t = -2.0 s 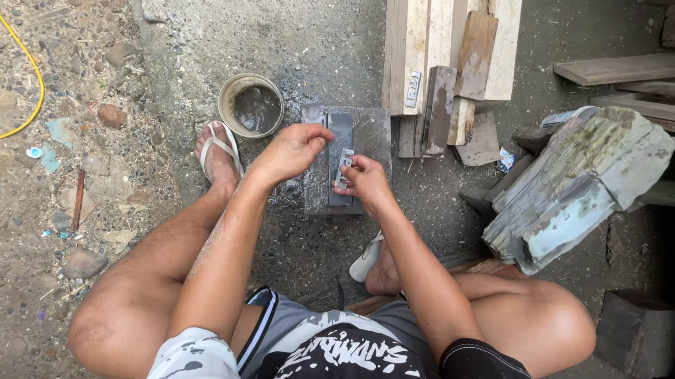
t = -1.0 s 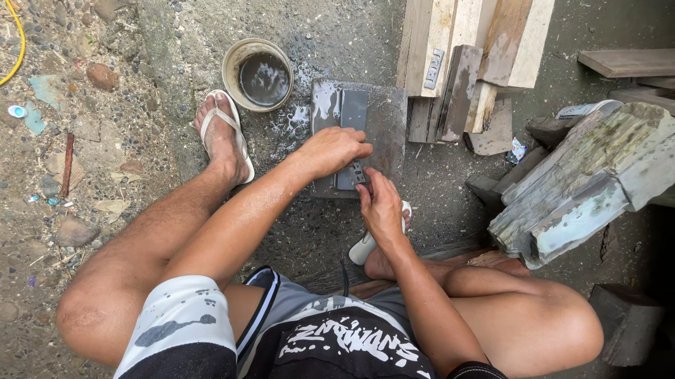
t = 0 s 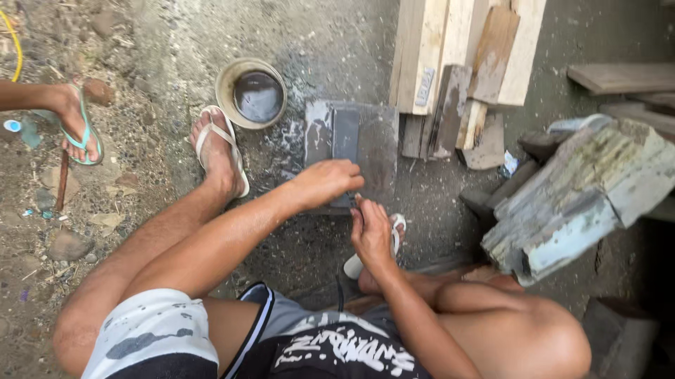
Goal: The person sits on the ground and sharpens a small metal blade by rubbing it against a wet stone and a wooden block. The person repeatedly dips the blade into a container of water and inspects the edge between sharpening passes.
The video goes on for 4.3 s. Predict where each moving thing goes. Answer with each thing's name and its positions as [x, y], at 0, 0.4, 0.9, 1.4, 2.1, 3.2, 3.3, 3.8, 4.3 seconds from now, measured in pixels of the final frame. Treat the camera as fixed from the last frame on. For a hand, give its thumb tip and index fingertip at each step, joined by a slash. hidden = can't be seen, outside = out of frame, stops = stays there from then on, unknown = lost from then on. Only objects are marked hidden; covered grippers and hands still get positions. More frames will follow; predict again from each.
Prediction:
small slotted metal blade: [352, 197] [350, 200] [352, 181] [342, 146] [348, 173] [353, 199] [345, 156] [345, 159] [350, 205]
left hand: [345, 173]/[349, 168] [345, 176]/[350, 174] [349, 169]/[353, 168] [336, 149]/[336, 147] [342, 166]/[350, 164] [349, 180]/[355, 178] [344, 157]/[349, 155] [344, 160]/[349, 158] [345, 184]/[350, 182]

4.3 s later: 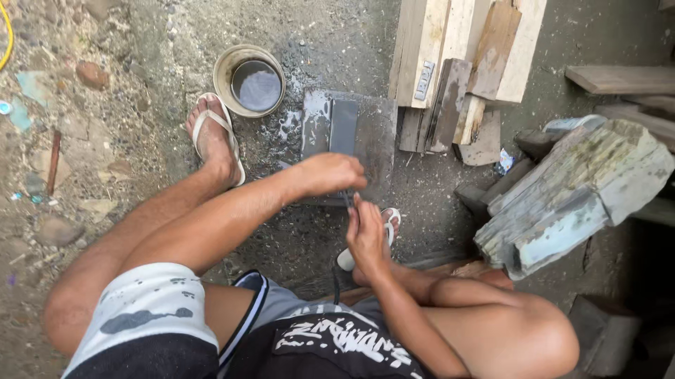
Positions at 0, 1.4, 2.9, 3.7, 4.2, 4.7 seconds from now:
small slotted metal blade: [349, 197] [346, 156] [346, 159] [348, 175] [346, 202] [342, 149]
left hand: [345, 176]/[350, 174] [342, 150]/[346, 150] [347, 160]/[351, 159] [339, 162]/[346, 162] [344, 181]/[350, 179] [344, 149]/[349, 148]
right hand: [352, 193]/[353, 180] [348, 179]/[349, 173] [353, 184]/[352, 177] [350, 186]/[348, 172] [348, 200]/[347, 188] [351, 182]/[350, 173]

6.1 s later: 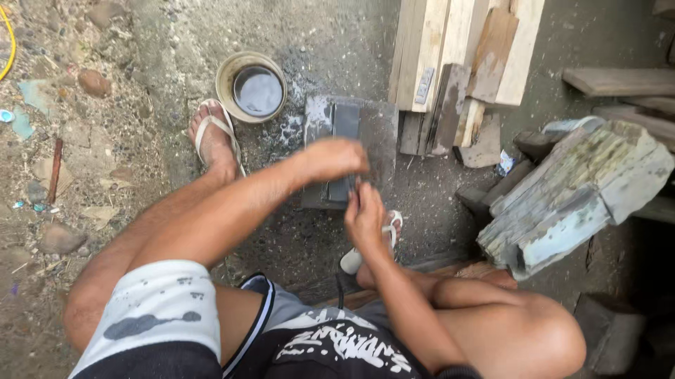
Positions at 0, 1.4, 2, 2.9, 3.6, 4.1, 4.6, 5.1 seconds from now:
small slotted metal blade: [353, 182] [361, 240] [366, 239] [360, 238] [361, 237] [355, 237] [351, 242] [366, 216]
left hand: [354, 164]/[358, 165] [351, 233]/[354, 228] [368, 234]/[360, 228] [365, 253]/[353, 227] [365, 227]/[354, 226] [358, 220]/[348, 227] [357, 213]/[345, 230] [330, 179]/[326, 171]
right hand: [353, 184]/[354, 175] [370, 252]/[346, 242] [374, 249]/[354, 238] [368, 245]/[365, 250] [363, 249]/[347, 243] [357, 249]/[339, 242] [359, 248]/[337, 243] [366, 230]/[366, 214]

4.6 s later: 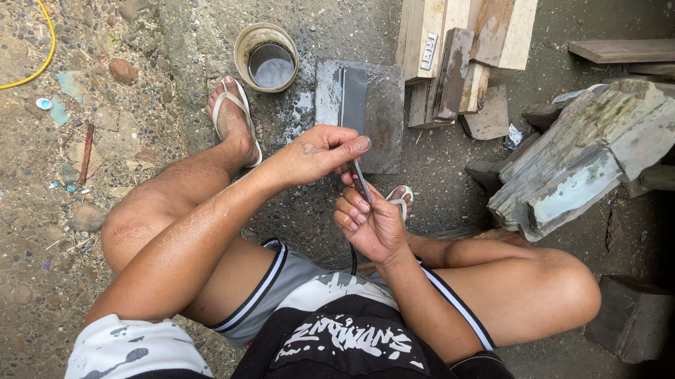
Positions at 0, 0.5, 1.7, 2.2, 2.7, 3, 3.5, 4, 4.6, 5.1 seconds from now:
small slotted metal blade: [360, 177] [375, 170] [360, 167] [353, 125] [358, 156] [353, 134] [361, 159] [353, 126] [355, 135] [357, 140]
left hand: [365, 143]/[354, 167] [339, 129]/[335, 126] [354, 143]/[358, 140] [355, 136]/[357, 134] [354, 141]/[357, 141] [353, 131]/[355, 129] [351, 141]/[362, 140] [355, 132]/[357, 128] [353, 134]/[358, 132] [355, 134]/[359, 134]
right hand: [368, 184]/[347, 179] [375, 183]/[375, 169] [362, 164]/[361, 139] [363, 159]/[361, 137] [361, 160]/[358, 137] [361, 156]/[357, 129] [361, 160]/[359, 138] [364, 151]/[363, 129] [363, 157]/[362, 131] [363, 159]/[360, 135]

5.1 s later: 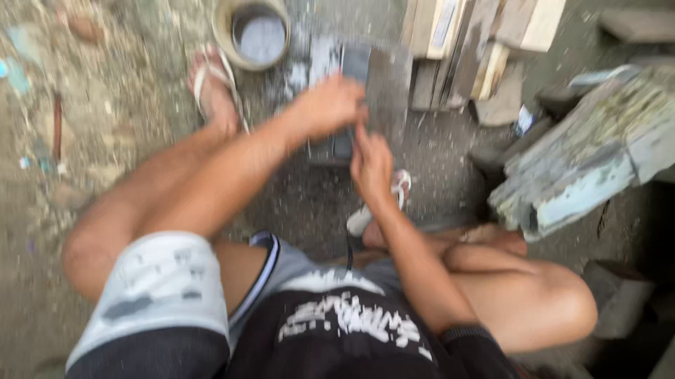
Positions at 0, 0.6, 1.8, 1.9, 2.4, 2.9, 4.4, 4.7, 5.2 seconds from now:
small slotted metal blade: [353, 128] [350, 109] [345, 146] [329, 144] hidden hidden [477, 86] [662, 112] [623, 236]
left hand: [351, 122]/[356, 121] [352, 116]/[354, 112] [332, 154]/[326, 148] [319, 153]/[314, 144] [150, 78]/[91, 18] [149, 53]/[109, 13] [441, 98]/[438, 86] [466, 97]/[459, 85] [396, 97]/[393, 90]
right hand: [359, 150]/[357, 125] [359, 139]/[358, 124] [383, 158]/[359, 160] [356, 141]/[346, 139] [249, 24]/[256, 19] [241, 30]/[238, 25] [472, 92]/[471, 74] [672, 118]/outside [633, 232]/[641, 222]

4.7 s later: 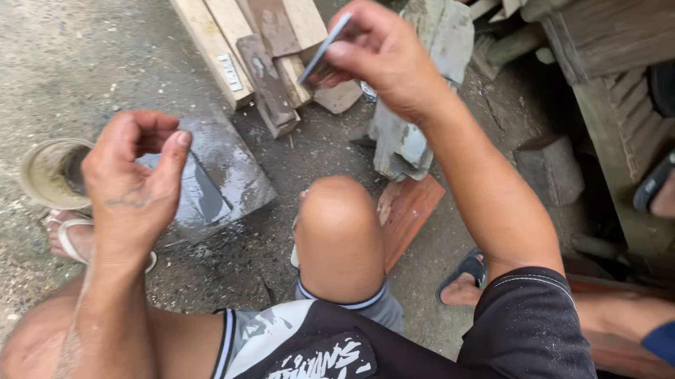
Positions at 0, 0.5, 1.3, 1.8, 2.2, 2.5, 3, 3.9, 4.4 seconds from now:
small slotted metal blade: [326, 49] [463, 125] [477, 131] [468, 129] [434, 123] [436, 117] [425, 107] [461, 157] [433, 145]
left hand: [185, 128]/[172, 124] [167, 154]/[161, 150] [422, 141]/[434, 96] [344, 208]/[379, 193] [105, 142]/[108, 160] [90, 161]/[99, 169] [114, 155]/[112, 156] [423, 133]/[437, 90] [349, 201]/[383, 190]
right hand: [332, 50]/[332, 37] [465, 118]/[466, 108] [487, 126]/[488, 117] [477, 125]/[478, 115] [442, 121]/[439, 113] [443, 114]/[438, 109] [431, 103]/[430, 98] [469, 154]/[472, 144] [439, 143]/[445, 132]

